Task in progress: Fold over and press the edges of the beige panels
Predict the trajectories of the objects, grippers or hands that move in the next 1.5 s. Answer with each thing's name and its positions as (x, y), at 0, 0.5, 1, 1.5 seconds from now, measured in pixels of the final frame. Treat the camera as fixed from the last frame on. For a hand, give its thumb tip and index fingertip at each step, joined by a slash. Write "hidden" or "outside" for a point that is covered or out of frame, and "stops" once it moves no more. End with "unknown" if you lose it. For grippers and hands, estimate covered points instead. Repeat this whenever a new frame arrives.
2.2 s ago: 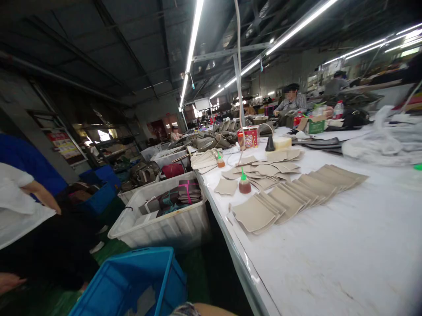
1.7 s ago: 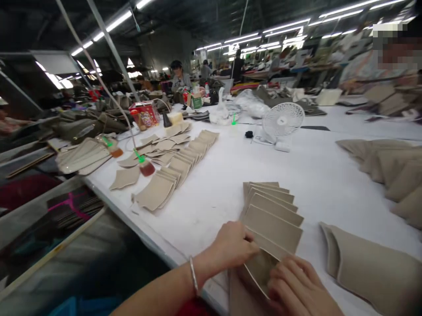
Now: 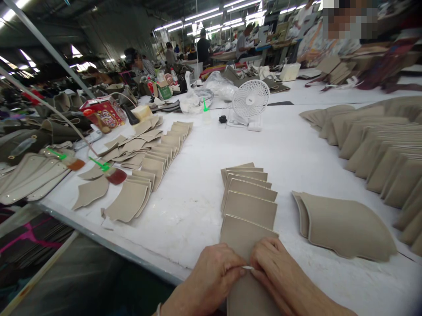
beige panel: (249, 296) (256, 299) (262, 294) (269, 297)
left hand: (242, 272)/(242, 286) (247, 270)/(256, 281) (241, 266)/(249, 276) (256, 270)/(258, 283)
right hand: (255, 263)/(257, 279) (254, 270)/(258, 277) (281, 271)/(288, 283) (281, 271)/(288, 285)

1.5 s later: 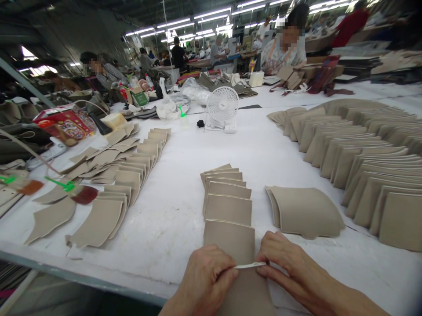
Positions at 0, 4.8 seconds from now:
beige panel: (247, 292) (311, 214)
left hand: (235, 269)/(238, 281) (221, 258)/(218, 264)

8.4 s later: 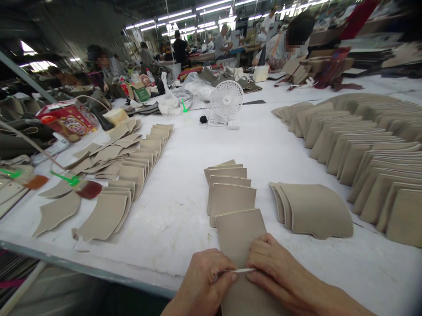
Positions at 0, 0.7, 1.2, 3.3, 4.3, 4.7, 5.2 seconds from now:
beige panel: (247, 297) (262, 293) (261, 293) (327, 211) (341, 209) stops
beige panel: (240, 232) (240, 232) (240, 232) (248, 245) (241, 271) (244, 276) (246, 275)
left hand: (233, 272)/(241, 284) (244, 277)/(253, 282) (247, 276)/(252, 283) (221, 230)/(227, 221) (236, 246)/(236, 251) (235, 250)/(240, 259) (234, 239)/(242, 245)
right hand: (246, 270)/(256, 283) (266, 266)/(275, 274) (269, 267)/(279, 282) (329, 194)/(325, 191) (249, 247)/(245, 252) (245, 240)/(250, 252) (256, 269)/(262, 281)

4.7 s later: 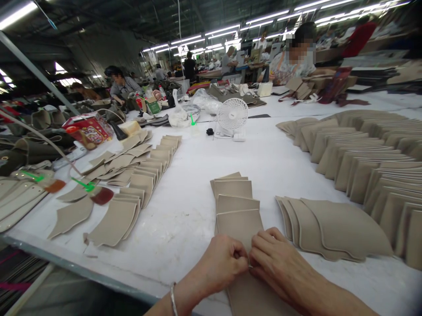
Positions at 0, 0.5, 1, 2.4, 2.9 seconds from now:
left hand: (241, 265)/(246, 275) (240, 253)/(248, 261) (243, 248)/(250, 265) (243, 267)/(243, 276) (246, 264)/(245, 278)
right hand: (251, 256)/(256, 269) (263, 287)/(269, 301) (265, 270)/(270, 285) (259, 259)/(260, 273) (254, 263)/(255, 272)

